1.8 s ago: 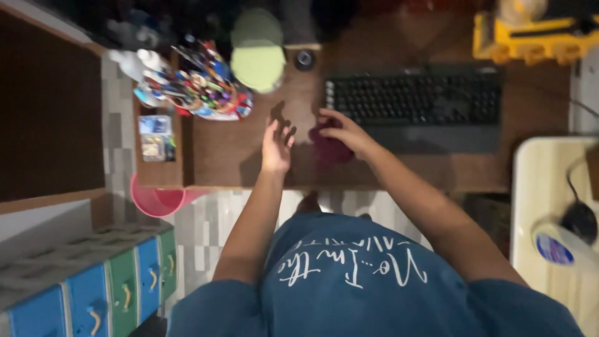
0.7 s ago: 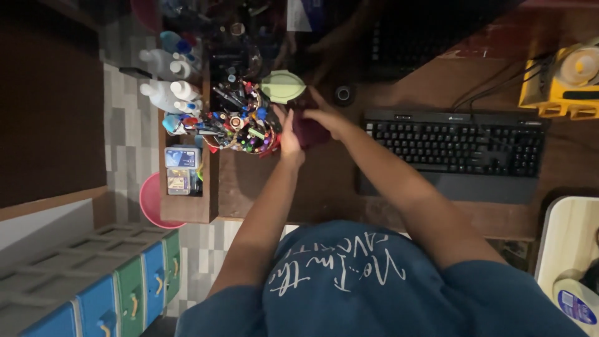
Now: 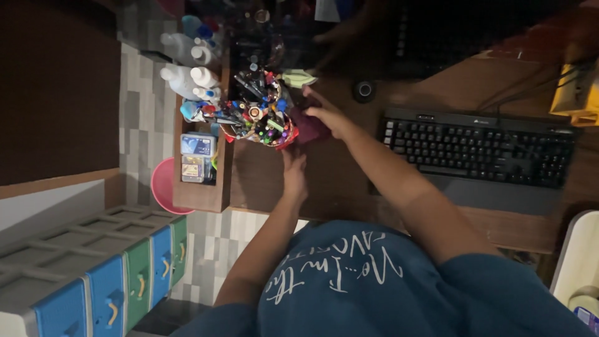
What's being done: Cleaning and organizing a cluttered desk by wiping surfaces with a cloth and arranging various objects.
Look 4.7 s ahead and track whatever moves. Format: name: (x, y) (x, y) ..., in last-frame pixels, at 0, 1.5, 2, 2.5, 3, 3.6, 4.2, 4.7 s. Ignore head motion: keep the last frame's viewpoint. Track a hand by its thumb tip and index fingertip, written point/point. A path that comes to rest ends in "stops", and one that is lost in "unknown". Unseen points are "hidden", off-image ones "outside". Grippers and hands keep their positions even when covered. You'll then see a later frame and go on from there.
maroon cloth: (310, 125) outside outside outside outside outside outside outside
left hand: (302, 156)/(283, 143) (548, 306)/(556, 297) outside outside outside outside outside (593, 234)/(577, 179)
right hand: (307, 113)/(305, 89) outside outside outside outside outside outside outside/(589, 195)

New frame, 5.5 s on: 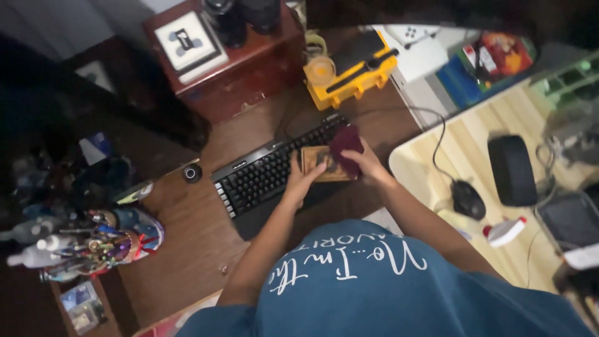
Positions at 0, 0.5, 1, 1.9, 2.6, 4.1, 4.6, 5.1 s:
maroon cloth: (346, 150) (331, 159) (345, 134) (335, 173) (365, 177) (365, 177) (365, 177) (361, 170)
small decorated wooden box: (323, 163) (349, 181) (318, 155) (310, 145) (343, 148) (246, 116) (222, 117) (222, 117)
left hand: (323, 165)/(295, 147) (337, 177)/(329, 157) (310, 159)/(309, 154) (306, 152)/(295, 154) (333, 152)/(323, 148) (239, 129)/(222, 118) (234, 134)/(210, 120) (330, 173)/(330, 147)
right hand: (343, 153)/(342, 140) (325, 159)/(317, 154) (342, 139)/(336, 137) (335, 162)/(326, 160) (366, 149)/(363, 140) (263, 124)/(261, 117) (272, 122)/(268, 112) (374, 191)/(377, 172)

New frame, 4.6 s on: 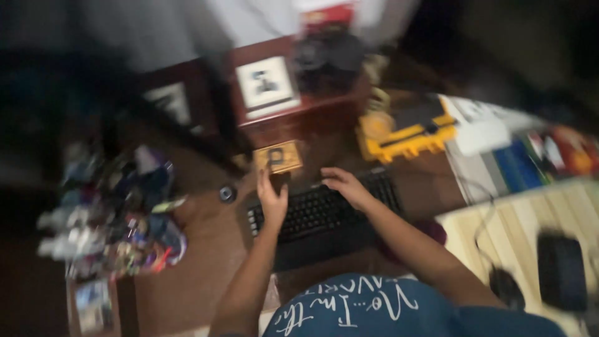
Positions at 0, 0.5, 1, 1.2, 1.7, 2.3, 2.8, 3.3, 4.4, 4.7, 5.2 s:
maroon cloth: (421, 239) (403, 248) (473, 294) (509, 307) outside stops
green Red Dead Redemption game case: (570, 182) (570, 182) (570, 182) (570, 182) (570, 182) (533, 159) (531, 165) (503, 174) (505, 180) (507, 191) (489, 210)
stack of blue and green disc cases: (522, 190) (522, 190) (522, 190) (522, 190) (522, 190) (509, 181) (510, 188) (482, 198) (480, 200) (479, 208) (461, 226)
thin black headset: (578, 187) (578, 187) (578, 187) (578, 187) (578, 187) (542, 157) (540, 158) (518, 165) (534, 174) (540, 183) (523, 202)
left hand: (287, 184)/(269, 168) (378, 248)/(383, 222) (449, 307)/(468, 290) (485, 305)/(489, 293) (499, 212)/(492, 205) (483, 150)/(495, 167) (491, 151)/(510, 167) (464, 159)/(482, 169) (483, 158)/(507, 163) (477, 164)/(501, 169) (463, 189)/(491, 193)
right hand: (327, 182)/(323, 170) (416, 275)/(423, 255) (495, 322)/(501, 319) outside/(565, 332) (559, 260)/(569, 247) (589, 174)/(563, 172) (585, 167)/(564, 165) (540, 174)/(521, 174) (546, 188)/(531, 181) (557, 200)/(542, 192) (538, 216)/(523, 213)

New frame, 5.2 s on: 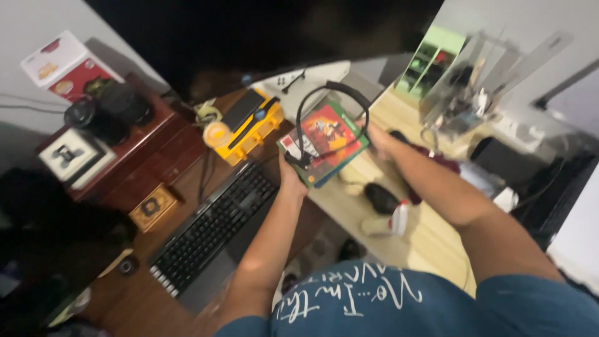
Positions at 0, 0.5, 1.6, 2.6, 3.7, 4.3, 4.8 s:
maroon cloth: (440, 165) (440, 165) (440, 165) (429, 173) (333, 100) (355, 76) (302, 121)
green Red Dead Redemption game case: (323, 142) (305, 197) (350, 194) (348, 202) stops
stack of blue and green disc cases: (330, 165) (310, 215) (348, 208) (327, 216) stops
thin black headset: (331, 122) (319, 178) (367, 186) (354, 192) stops
spray bottle with white and red nozzle: (389, 222) (389, 222) (440, 241) (458, 244) stops
black wired mouse: (382, 198) (382, 198) (398, 203) (404, 210) stops
left hand: (281, 142)/(305, 131) (264, 188)/(292, 183) (308, 183)/(330, 184) (337, 190)/(329, 175) (306, 130)/(307, 128) (330, 169)/(332, 147) (297, 122)/(292, 111)
right hand: (356, 123)/(348, 128) (338, 187)/(329, 189) (393, 206)/(382, 206) (416, 191)/(434, 179) (325, 116)/(323, 97) (335, 94)/(336, 89) (304, 149)/(302, 146)

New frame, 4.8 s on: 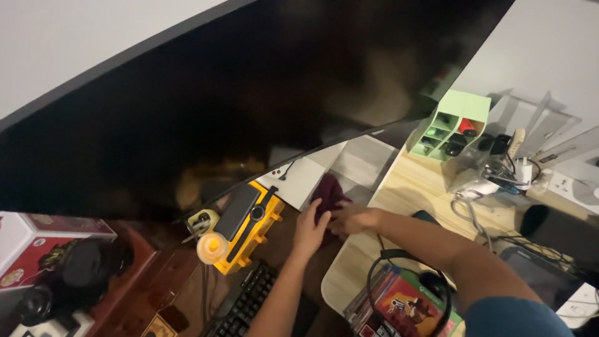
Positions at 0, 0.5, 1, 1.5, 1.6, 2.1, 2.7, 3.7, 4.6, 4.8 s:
maroon cloth: (328, 201) (358, 159) (340, 173) (331, 196) (331, 205) (340, 163) (282, 264) outside outside outside
thin black headset: (409, 290) (409, 290) (409, 290) (409, 290) (409, 290) (409, 290) (409, 290) (409, 290) (409, 290) (400, 299)
left hand: (329, 213)/(319, 199) (326, 217)/(318, 203) (323, 215)/(314, 202) (320, 215)/(311, 202) (320, 214)/(310, 202) (317, 217)/(306, 206) (265, 281)/(266, 265) outside (391, 310)/(362, 279) (394, 295)/(364, 260)
right hand: (336, 233)/(332, 228) (351, 182)/(346, 172) (342, 192)/(340, 191) (335, 228)/(326, 222) (338, 236)/(334, 232) (338, 189)/(333, 175) (286, 258)/(278, 255) outside outside outside

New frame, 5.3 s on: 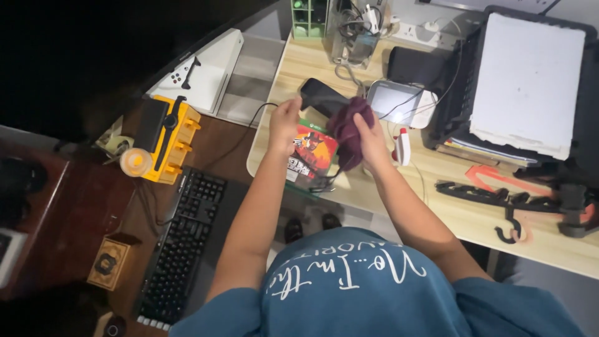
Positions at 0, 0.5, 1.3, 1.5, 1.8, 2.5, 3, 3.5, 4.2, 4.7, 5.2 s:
maroon cloth: (349, 133) (365, 155) (381, 146) (351, 143) (330, 155) (332, 154) (355, 150) (386, 148) (369, 155) (368, 121) (335, 144)
green Red Dead Redemption game case: (309, 156) (309, 156) (321, 154) (317, 153) (324, 149) (322, 149) (320, 144) (363, 121) (342, 137) hidden hidden
blue Just Go With It Blu-ray case: hidden hidden (361, 148) (361, 148) (361, 148) (361, 148) (361, 148) (333, 158) (302, 132) (329, 147) (331, 146)
thin black headset: (323, 136) (357, 99) (388, 112) (390, 122) (395, 142) stops
left hand: (298, 98)/(303, 103) (324, 102)/(321, 96) (314, 149)/(303, 137) (306, 145)/(303, 138) (304, 138)/(308, 133) (301, 141)/(304, 133) (294, 138)/(301, 133) (325, 160)/(304, 134) (279, 135)/(284, 133) (311, 143)/(295, 115) (302, 137)/(295, 119)
right hand: (358, 114)/(355, 105) (380, 135)/(375, 131) (387, 139)/(394, 127) (363, 127)/(368, 112) (316, 161)/(328, 132) (311, 174)/(316, 142) (352, 143)/(350, 132) (389, 129)/(385, 125) (369, 139)/(368, 136) (370, 115)/(391, 90) (317, 168)/(323, 140)

